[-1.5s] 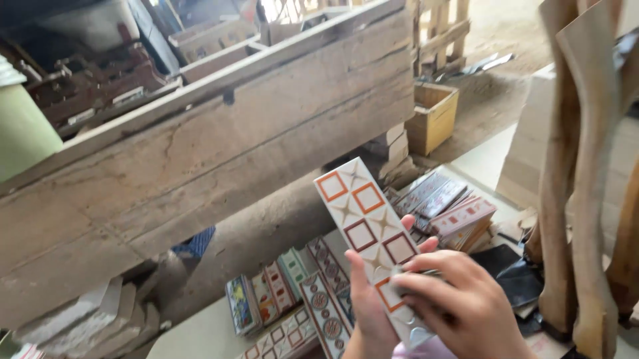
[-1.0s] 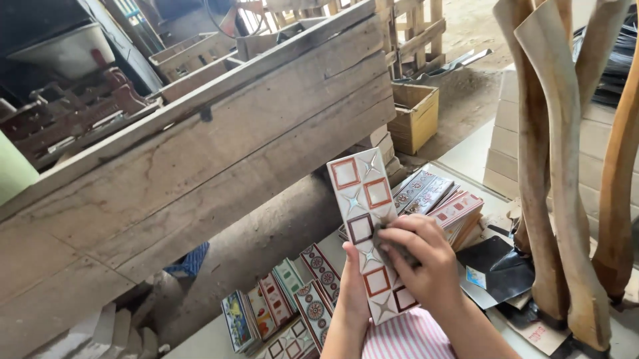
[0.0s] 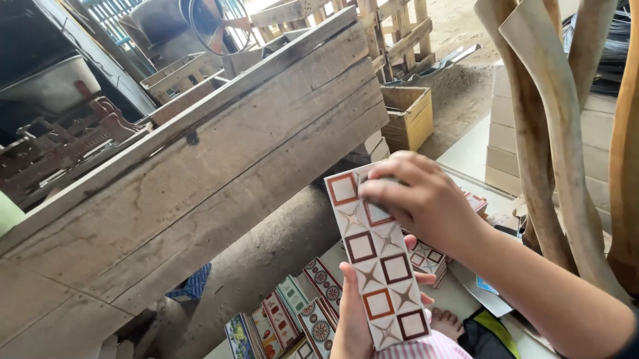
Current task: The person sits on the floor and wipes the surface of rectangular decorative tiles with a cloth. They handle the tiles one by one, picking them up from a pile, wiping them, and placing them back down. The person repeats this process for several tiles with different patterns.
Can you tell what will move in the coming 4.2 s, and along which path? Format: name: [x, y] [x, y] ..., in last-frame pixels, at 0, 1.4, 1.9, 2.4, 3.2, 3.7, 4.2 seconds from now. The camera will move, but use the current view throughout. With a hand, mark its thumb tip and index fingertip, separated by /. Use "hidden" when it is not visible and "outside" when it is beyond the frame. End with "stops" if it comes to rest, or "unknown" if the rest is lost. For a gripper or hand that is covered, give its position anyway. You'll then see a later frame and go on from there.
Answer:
white tile with squares and stars: [376, 257] hidden hidden hidden [335, 325] [322, 332] [325, 335]
grey-green wiping cloth: [377, 195] [310, 303] [332, 301] [327, 304] [308, 275] [319, 302] [319, 301]
right hand: [375, 206]/[363, 202] [315, 310]/[302, 298] [337, 309]/[326, 298] [332, 317]/[327, 302] [308, 284]/[295, 282] [320, 318]/[309, 313] [321, 304]/[310, 297]

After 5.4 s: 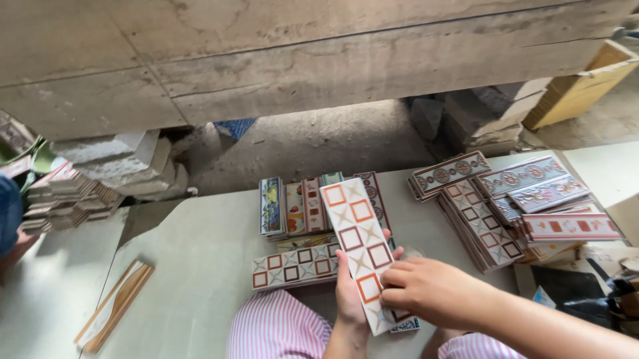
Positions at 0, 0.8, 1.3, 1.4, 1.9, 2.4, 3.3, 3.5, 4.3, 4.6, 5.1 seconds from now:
white tile with squares and stars: [365, 255] [284, 281] [297, 269] [298, 268] [300, 274] [300, 268] stops
grey-green wiping cloth: [401, 284] [352, 304] [352, 297] [354, 297] [359, 300] [367, 300] [397, 277] [403, 276] [471, 286] [496, 254] hidden
left hand: [338, 250]/[384, 234] [279, 287]/[293, 270] [303, 276]/[286, 274] [302, 277]/[284, 282] [305, 288]/[289, 291] [317, 288]/[301, 286] [320, 281]/[324, 246] [320, 281]/[323, 245] [325, 282]/[325, 243] [398, 262]/[397, 225] [452, 301]/[448, 279]
right hand: [394, 307]/[394, 303] [334, 283]/[334, 277] [335, 281]/[331, 275] [336, 281]/[331, 279] [340, 283]/[336, 285] [348, 283]/[345, 285] [375, 261]/[378, 261] [381, 257]/[385, 257] [454, 269]/[442, 266] [487, 252]/[492, 245] [481, 277]/[491, 250]

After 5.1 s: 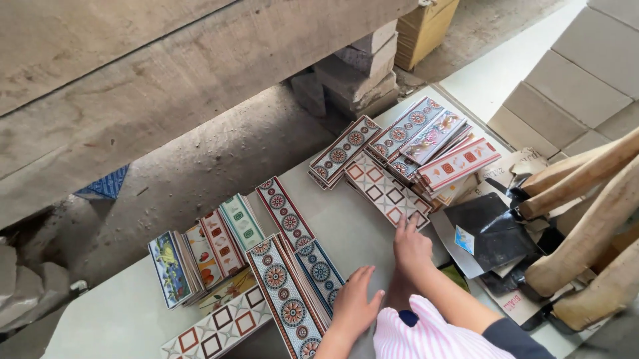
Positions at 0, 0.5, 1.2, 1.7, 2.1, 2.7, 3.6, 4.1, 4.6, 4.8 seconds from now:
white tile with squares and stars: [387, 191] [383, 192] [316, 257] [312, 263] [317, 261] [331, 276] [347, 285] [314, 304] [256, 355] [241, 347]
grey-green wiping cloth: hidden hidden [385, 292] [323, 305] [317, 316] [355, 276] [367, 264] [326, 271] [223, 329] outside
left hand: [381, 291]/[372, 267] [382, 290]/[378, 272] [307, 262]/[331, 244] [290, 266]/[336, 247] [295, 268]/[338, 262] [304, 280]/[347, 277] [318, 293]/[360, 297] [288, 310]/[347, 309] outside/[296, 314] outside/[270, 316]
right hand: [406, 243]/[406, 213] [398, 234]/[420, 206] [366, 298]/[356, 258] [324, 310]/[328, 304] [319, 324]/[324, 315] [323, 262]/[323, 258] [336, 259]/[326, 242] [318, 270]/[311, 258] [268, 354]/[193, 354] outside

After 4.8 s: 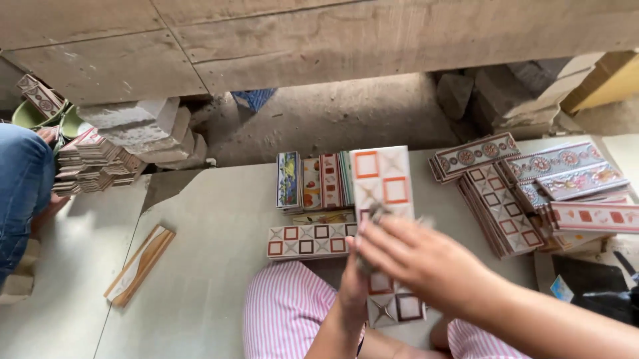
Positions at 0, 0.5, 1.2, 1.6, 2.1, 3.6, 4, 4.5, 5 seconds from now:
white tile with squares and stars: [389, 236] [398, 251] [402, 252] [393, 247] [412, 261] [391, 250] [411, 265] [420, 273] [424, 278]
grey-green wiping cloth: [377, 234] [387, 201] [408, 230] [388, 281] [390, 269] [455, 199] [431, 199] [450, 200] [455, 203]
left hand: [347, 235]/[406, 232] [360, 248]/[418, 244] [372, 255]/[425, 257] [359, 250]/[399, 241] [379, 256]/[422, 270] [358, 246]/[414, 244] [377, 259]/[436, 262] [388, 264]/[425, 272] [395, 267]/[430, 282]
right hand: [395, 261]/[362, 236] [395, 226]/[373, 210] [420, 245]/[395, 223] [393, 276]/[386, 267] [394, 264]/[403, 264] [467, 167]/[452, 169] [426, 209]/[434, 164] [426, 206]/[445, 202] [441, 200]/[435, 187]

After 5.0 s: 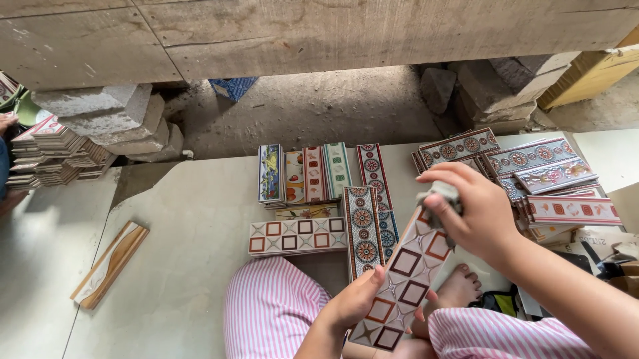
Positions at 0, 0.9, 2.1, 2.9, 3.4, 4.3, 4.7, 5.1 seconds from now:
white tile with squares and stars: [409, 274] [417, 278] [377, 249] [370, 244] [356, 237] [365, 242] [365, 242] [372, 248]
grey-green wiping cloth: [442, 199] [470, 188] [390, 252] [388, 238] [356, 293] [369, 294] [372, 272] [383, 234]
left hand: [381, 264]/[415, 278] [391, 268]/[421, 286] [350, 246]/[407, 254] [333, 239]/[385, 231] [330, 241]/[376, 228] [335, 243]/[390, 239] [338, 242]/[383, 232] [344, 247]/[396, 250]
right hand: [428, 196]/[422, 182] [463, 161]/[459, 167] [366, 285]/[341, 248] [383, 251]/[355, 225] [359, 293]/[326, 267] [376, 290]/[377, 291] [372, 275]/[379, 272] [383, 236]/[392, 233]

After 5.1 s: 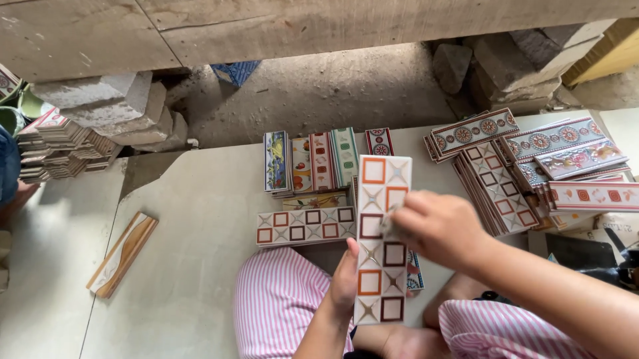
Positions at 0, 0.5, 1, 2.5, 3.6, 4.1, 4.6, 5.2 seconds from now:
white tile with squares and stars: [382, 240] [385, 238] [390, 244] [607, 223] [591, 212] [605, 216] [637, 226] [521, 171]
grey-green wiping cloth: [393, 225] [375, 260] [383, 275] [619, 267] [589, 284] [612, 272] [602, 267] [524, 244]
left hand: [352, 239]/[407, 242] [356, 240]/[399, 252] [362, 237]/[403, 234] [589, 203]/[611, 227] [563, 200]/[606, 220] [575, 207]/[625, 235] [616, 227]/outside [490, 173]/[552, 176]
right hand: [394, 228]/[403, 224] [379, 260]/[382, 257] [386, 271]/[393, 269] [605, 262]/[617, 249] [580, 285]/[582, 276] [598, 266]/[604, 258] [596, 262]/[601, 251] [529, 233]/[534, 242]

